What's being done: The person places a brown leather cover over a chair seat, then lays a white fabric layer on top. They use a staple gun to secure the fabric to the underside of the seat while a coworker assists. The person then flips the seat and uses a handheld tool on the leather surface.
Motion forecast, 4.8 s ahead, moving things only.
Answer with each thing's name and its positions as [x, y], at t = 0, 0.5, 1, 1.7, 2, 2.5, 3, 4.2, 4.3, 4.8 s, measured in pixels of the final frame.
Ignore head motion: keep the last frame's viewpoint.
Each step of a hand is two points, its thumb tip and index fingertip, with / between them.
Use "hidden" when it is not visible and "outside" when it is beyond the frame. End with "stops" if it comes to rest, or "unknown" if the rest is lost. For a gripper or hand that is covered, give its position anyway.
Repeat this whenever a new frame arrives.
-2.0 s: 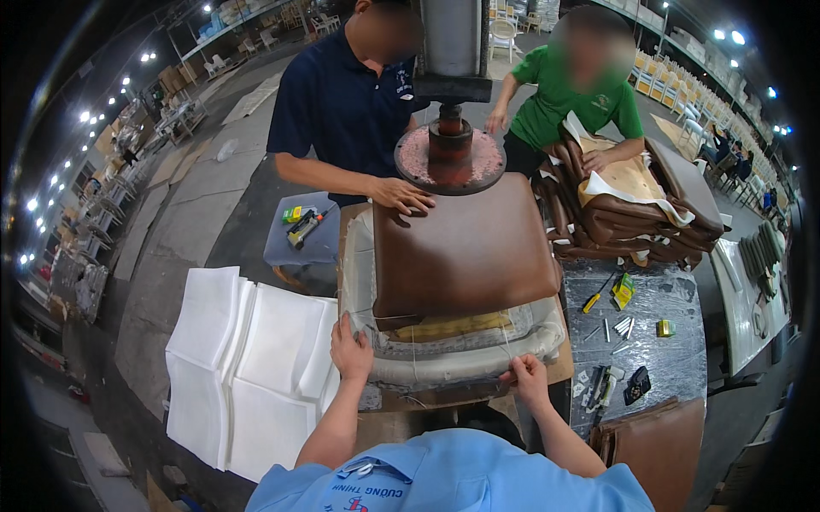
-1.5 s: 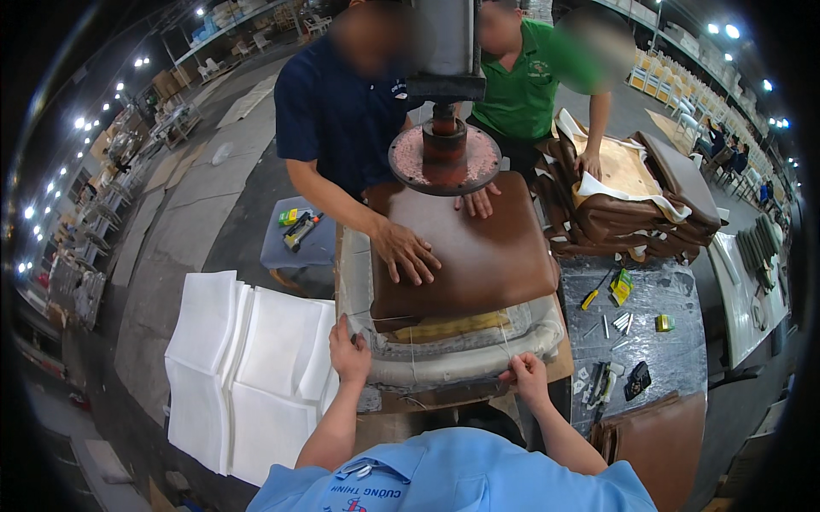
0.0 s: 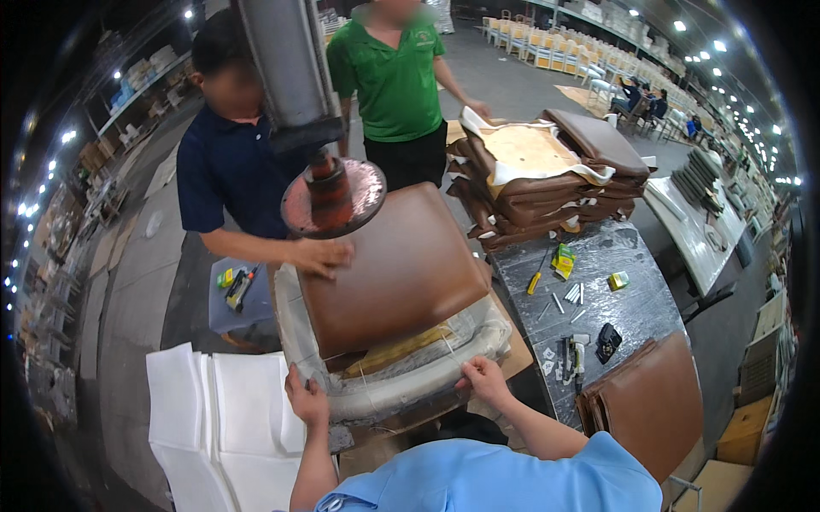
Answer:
brown leather cover sheet: [651, 407] [651, 407] [651, 407] [651, 407] [651, 407] [651, 407] [651, 407] [651, 407] [683, 392] [683, 398]
right hand: [461, 362]/[461, 372] [459, 363]/[459, 373] [461, 362]/[462, 371] [460, 363]/[462, 372] [482, 324]/[484, 321] [459, 345]/[459, 333] [464, 335]/[468, 323] [633, 373]/[632, 370] [631, 374]/[632, 373] [639, 371]/[640, 374]

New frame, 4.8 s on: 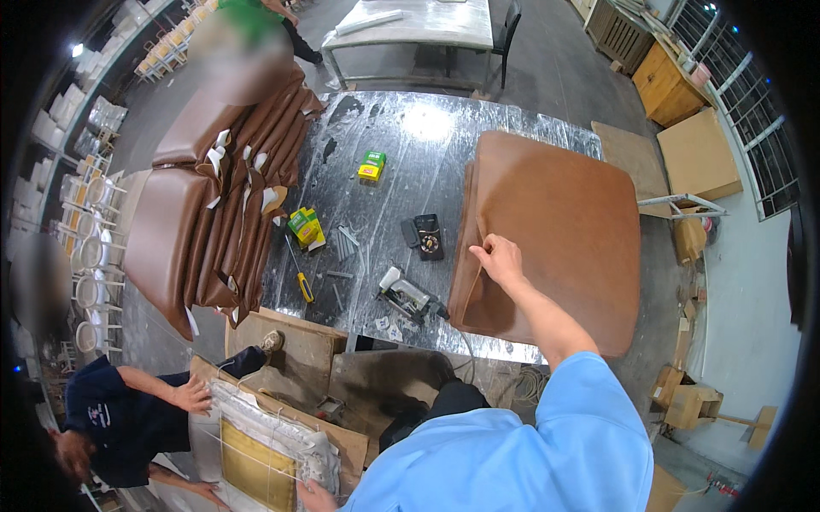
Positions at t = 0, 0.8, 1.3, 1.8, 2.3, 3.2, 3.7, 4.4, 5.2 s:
brown leather cover sheet: [561, 237] [507, 232] [512, 382] [399, 489] outside [259, 494] [269, 474] [265, 463] [265, 457]
left hand: [303, 472]/[294, 472] [329, 464]/[306, 464] [357, 486]/[324, 478] outside/[369, 506] outside outside outside outside outside
right hand: [475, 248]/[483, 245] [531, 176]/[542, 178] [552, 421]/[548, 392] outside outside [178, 416]/[175, 409] [212, 397]/[200, 375] [282, 396]/[292, 386] [307, 490]/[289, 493]

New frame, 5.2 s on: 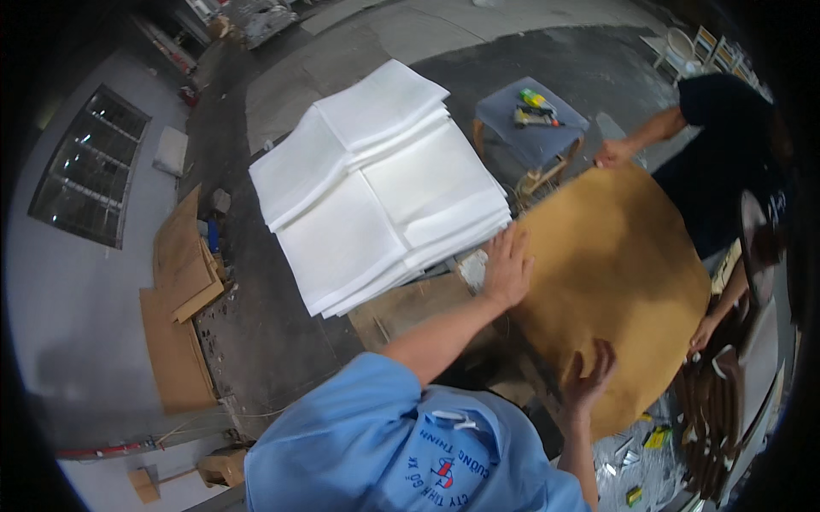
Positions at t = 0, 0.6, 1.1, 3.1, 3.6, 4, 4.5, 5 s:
plywood seat board with white padding: [381, 108] [381, 108] [381, 108] [385, 110] [383, 111] [354, 89] [311, 91] [280, 58]
left hand: [532, 261]/[524, 231] [434, 280]/[434, 256] [350, 241]/[336, 236] [361, 143]/[371, 126] [352, 145]/[355, 126] [329, 83]/[324, 78] [255, 40]/[257, 38] [162, 2]/outside
right hand: [580, 357]/[597, 341] [530, 307]/[534, 294] [533, 316]/[543, 310] unknown

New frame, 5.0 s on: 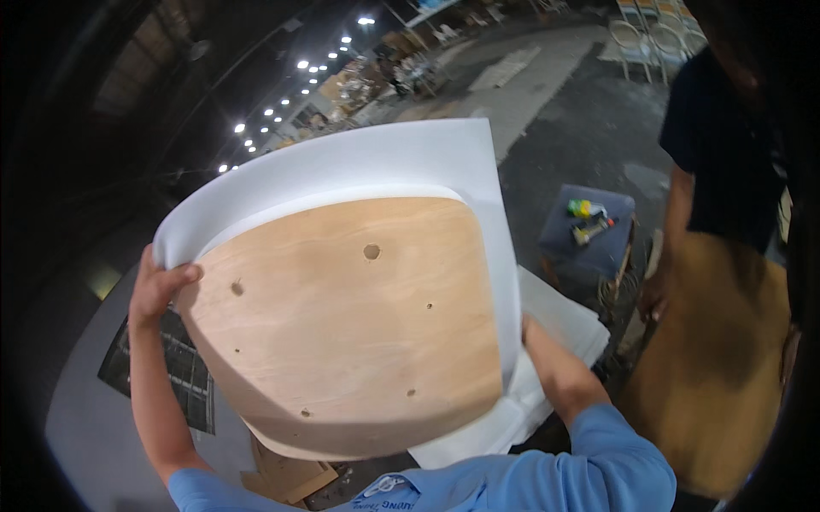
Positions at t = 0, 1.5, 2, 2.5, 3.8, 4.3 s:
plywood seat board with white padding: [352, 320] [578, 421] [740, 369] [760, 348] [724, 359] [730, 366]
left hand: [196, 281]/[197, 255] [384, 363]/[419, 343] [559, 332]/[602, 325] [640, 354]/[644, 344] [654, 385]/[649, 372] [643, 389]/[646, 369]
right hand: [487, 294]/[472, 299] [669, 411]/[665, 395] unknown

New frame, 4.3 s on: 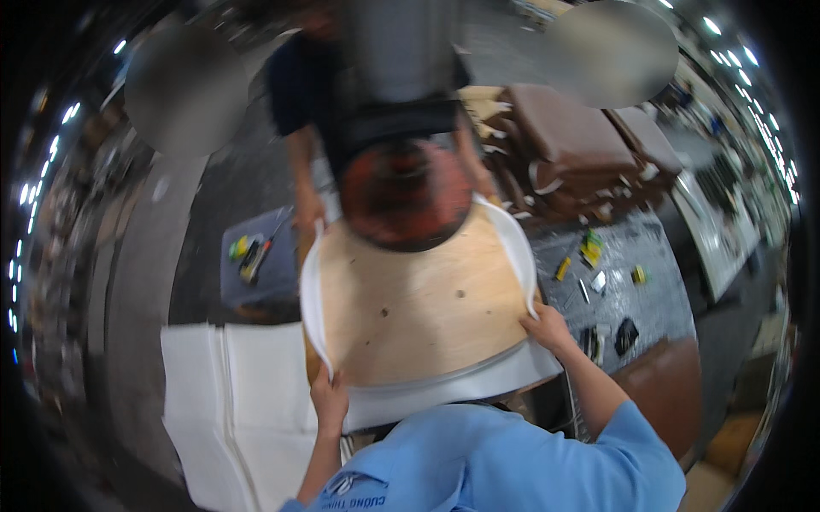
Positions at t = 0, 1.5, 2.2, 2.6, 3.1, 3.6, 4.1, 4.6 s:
brown leather cover sheet: [311, 358] [565, 309] [318, 393] [536, 260] [533, 264] [526, 258] stops
left hand: [341, 369]/[334, 352] [315, 348]/[315, 349] [328, 401]/[334, 393] [321, 342]/[318, 334] [325, 344]/[318, 342] [324, 345]/[316, 342] [323, 345]/[317, 349] [320, 346]/[317, 351]
right hand: [522, 318]/[524, 311] [519, 281]/[521, 284] [538, 319]/[536, 318] [523, 271]/[521, 276] [523, 273]/[523, 276] [521, 272]/[525, 279] [520, 272]/[523, 280] [518, 275]/[524, 287]

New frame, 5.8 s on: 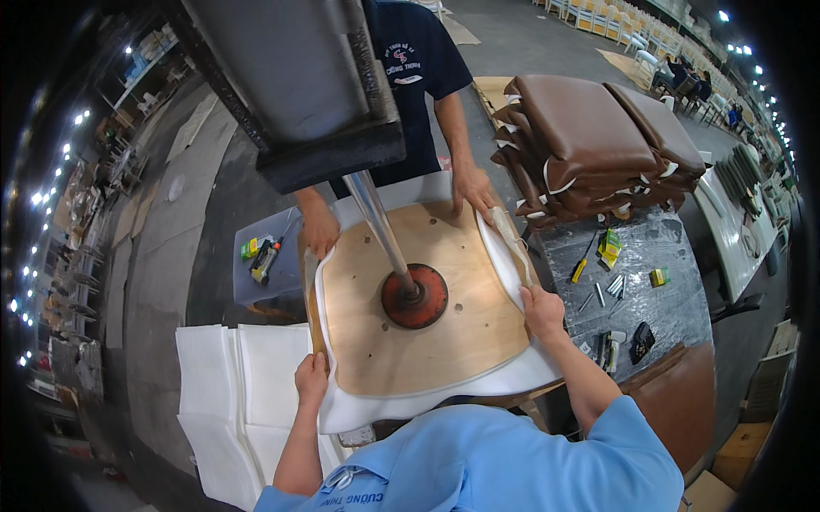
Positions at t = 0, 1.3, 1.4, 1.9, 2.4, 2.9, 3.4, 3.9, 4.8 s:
brown leather cover sheet: [515, 262] [445, 401] stops
left hand: [320, 349]/[322, 364] [360, 334]/[348, 308] [354, 334]/[341, 310] [500, 312]/[503, 318] [516, 302]/[516, 303] [510, 294]/[508, 298] [520, 313]/[519, 320] [447, 348]/[444, 347] [340, 370]/[322, 352]
right hand: [520, 287]/[530, 298] [503, 288]/[506, 260] [523, 285]/[525, 264] [525, 337]/[526, 331] [522, 344]/[529, 345] [523, 340]/[530, 336] [523, 340]/[526, 338] [540, 312]/[539, 310] [488, 309]/[492, 285]

